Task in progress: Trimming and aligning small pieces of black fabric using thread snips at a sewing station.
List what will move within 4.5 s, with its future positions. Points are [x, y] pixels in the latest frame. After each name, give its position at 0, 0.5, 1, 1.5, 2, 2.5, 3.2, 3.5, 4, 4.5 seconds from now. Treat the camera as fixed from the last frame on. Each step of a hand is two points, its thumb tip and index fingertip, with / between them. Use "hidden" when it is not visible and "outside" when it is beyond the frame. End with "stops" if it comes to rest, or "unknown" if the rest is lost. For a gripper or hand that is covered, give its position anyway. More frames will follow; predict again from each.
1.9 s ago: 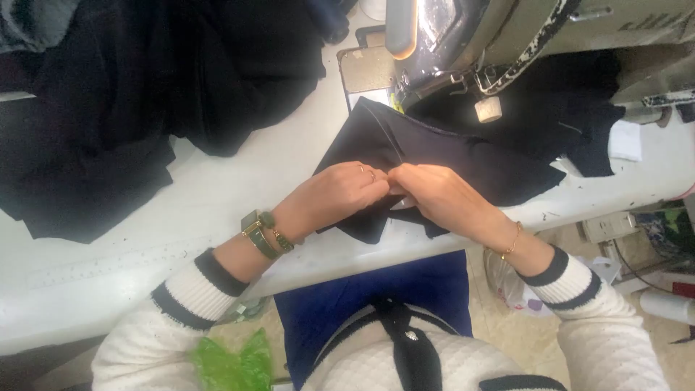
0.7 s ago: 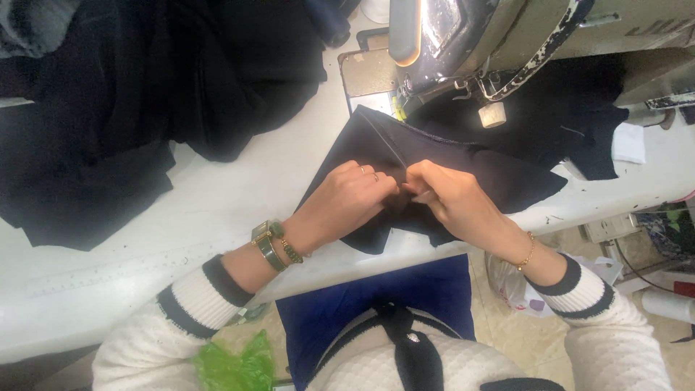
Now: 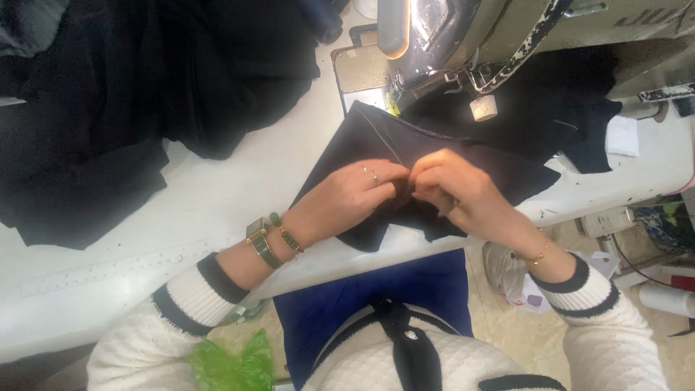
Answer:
black fabric piece: [410, 150] [422, 157] [393, 172] [394, 176] [391, 179] [400, 176] [393, 178] [416, 152] [401, 164] [409, 148]
metal thread snips: [443, 209] [421, 212] [441, 175] [416, 159] [410, 160] [441, 167] [431, 182] [392, 210] [421, 183] [425, 190]
left hand: [396, 193]/[394, 190] [374, 201]/[398, 198] [358, 143]/[363, 154] [358, 139]/[358, 139] [357, 142]/[359, 139] [353, 142]/[358, 139] [365, 142]/[380, 142] [380, 163]/[378, 179] [376, 147]/[373, 171] [396, 162]/[394, 179]
right hand: [413, 193]/[408, 186] [417, 198]/[406, 203] [407, 168]/[402, 170] [409, 172]/[420, 142] [404, 174]/[408, 143] [409, 163]/[440, 120] [402, 168]/[408, 171] [384, 189]/[381, 194] [423, 161]/[413, 164] [392, 170]/[413, 184]

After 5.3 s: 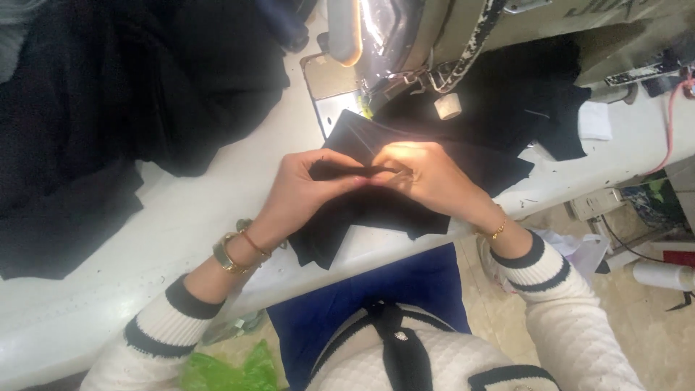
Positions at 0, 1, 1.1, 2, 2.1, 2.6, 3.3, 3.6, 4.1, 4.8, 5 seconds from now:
black fabric piece: [380, 168] [366, 194] [366, 194] [366, 159] [367, 176] [365, 160] [383, 182] [371, 179] [364, 173] [399, 170] [401, 171]
metal thread snips: [400, 174] [372, 170] [372, 170] [370, 207] [396, 191] [374, 202] [420, 171] [400, 183] [396, 218] [382, 239] [381, 240]
left hand: [366, 180]/[364, 169] [352, 173]/[338, 182] [353, 173]/[338, 182] [353, 176]/[337, 184] [352, 178]/[335, 185] [354, 178]/[335, 186] [355, 182]/[337, 191] [358, 184]/[341, 192] [352, 197]/[341, 202] [345, 230]/[339, 231] [346, 230]/[338, 233]
right hand: [371, 176]/[370, 168] [369, 185]/[368, 158] [368, 184]/[367, 157] [352, 177]/[356, 178] [371, 164]/[374, 166] [353, 178]/[350, 174] [395, 159]/[380, 151] [363, 184]/[359, 174] [367, 194]/[365, 195] [377, 216]/[351, 226] [376, 216]/[351, 228]

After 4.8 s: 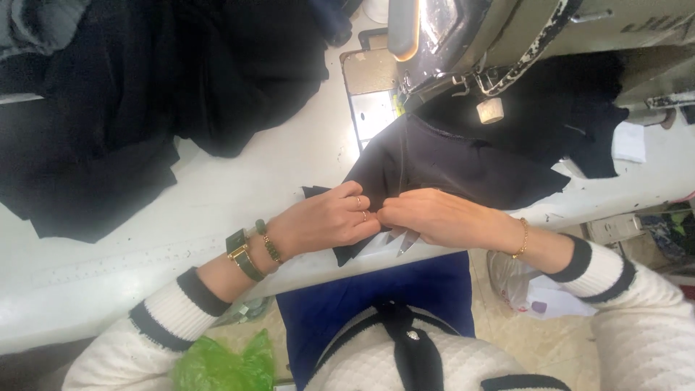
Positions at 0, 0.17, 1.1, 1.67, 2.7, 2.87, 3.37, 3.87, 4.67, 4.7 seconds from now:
black fabric piece: [429, 171] [431, 172] [419, 182] [407, 188] [405, 183] [398, 182] [393, 178] [394, 183] [417, 184] [415, 184]
metal thread snips: [405, 237] [404, 238] [456, 165] [419, 160] [424, 186] [415, 185] [399, 191] [415, 184] [459, 173] [455, 175]
left hand: [369, 225]/[362, 225] [369, 225]/[361, 227] [375, 152]/[380, 164] [377, 144]/[389, 153] [381, 146]/[390, 157] [384, 148]/[390, 159] [384, 149]/[389, 161] [380, 148]/[388, 159] stops
right hand: [402, 214]/[376, 221] [402, 213]/[376, 223] [427, 164]/[428, 156] [413, 175]/[416, 147] [408, 168]/[406, 156] [406, 163]/[403, 159] [398, 167]/[400, 165] [409, 163]/[405, 159] [433, 154]/[433, 151] [427, 157]/[426, 153]

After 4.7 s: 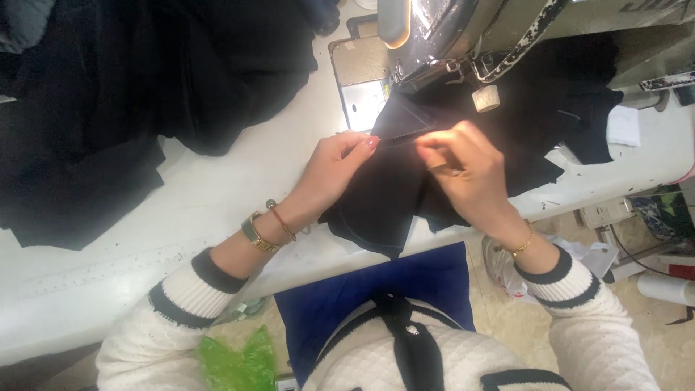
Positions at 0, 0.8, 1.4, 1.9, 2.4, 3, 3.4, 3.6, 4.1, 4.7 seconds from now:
black fabric piece: [410, 176] [421, 175] [402, 179] [412, 147] [390, 166] [405, 170] [416, 172] [407, 175] [401, 179] [399, 181]
metal thread snips: [452, 165] [493, 153] [425, 177] [393, 200] [415, 187] [433, 180] [442, 139] [417, 147] [402, 140] [425, 169]
left hand: [372, 136]/[382, 150] [373, 137]/[381, 150] [379, 150]/[386, 155] [374, 181]/[375, 173] [348, 180]/[357, 179] [366, 168]/[363, 161] [376, 164]/[357, 163] [379, 166]/[358, 164] [380, 166]/[362, 166] [383, 172]/[363, 169]
right hand: [422, 147]/[421, 143] [473, 133]/[475, 124] [405, 158]/[407, 159] [382, 185]/[380, 188] [407, 169]/[403, 168] [419, 158]/[421, 158] [429, 150]/[446, 122] [417, 154]/[424, 135] [401, 150]/[407, 131] [397, 151]/[395, 152]

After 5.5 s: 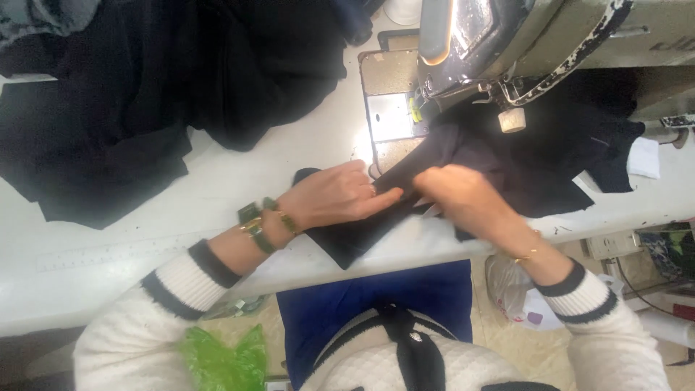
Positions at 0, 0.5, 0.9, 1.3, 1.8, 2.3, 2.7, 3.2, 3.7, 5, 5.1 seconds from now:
black fabric piece: [409, 182] [410, 181] [406, 183] [402, 184] [399, 186] [402, 187] [400, 190] [412, 186] [400, 193] [402, 199] [401, 199]
metal thread snips: [428, 206] [445, 184] [422, 160] [411, 158] [408, 158] [411, 154] [431, 172] [452, 175] [414, 212] [407, 170] [407, 170]
left hand: [374, 193]/[399, 191] [394, 186]/[388, 169] [385, 141]/[389, 155] [379, 137]/[381, 162] [381, 137]/[374, 170] [379, 136]/[371, 171] [377, 136]/[370, 170] [380, 143]/[378, 169] [387, 184]/[393, 187] [396, 187]/[369, 185] [391, 184]/[371, 182]
right hand: [425, 186]/[414, 187] [428, 179]/[425, 152] [417, 174]/[424, 145] [409, 172]/[408, 141] [407, 175]/[404, 144] [407, 165]/[412, 134] [395, 169]/[413, 143] [429, 150]/[431, 154] [397, 196]/[403, 195] [407, 185]/[406, 156] [405, 186]/[405, 155]

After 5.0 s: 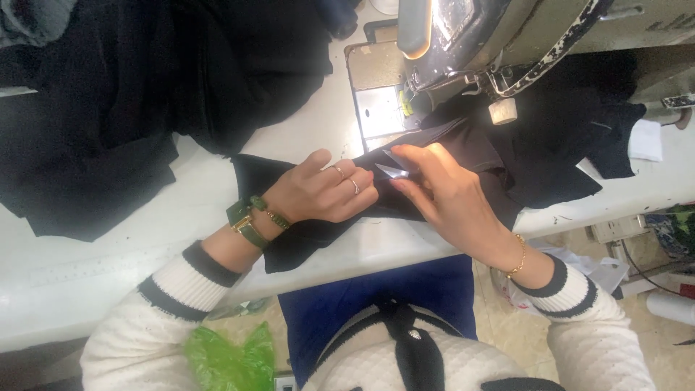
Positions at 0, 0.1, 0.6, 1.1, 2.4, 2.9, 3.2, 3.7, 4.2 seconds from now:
metal thread snips: [399, 168] [398, 169] [397, 167] [396, 167] [413, 171] [395, 197] [420, 178] [405, 192] [415, 188]
right hand: [399, 184]/[397, 155] [397, 185]/[395, 154] [398, 185]/[394, 154] [397, 185]/[393, 154] [389, 180]/[390, 144] [380, 174]/[377, 169] [400, 170]/[402, 162] [384, 174]/[379, 172] [399, 174]/[393, 172]

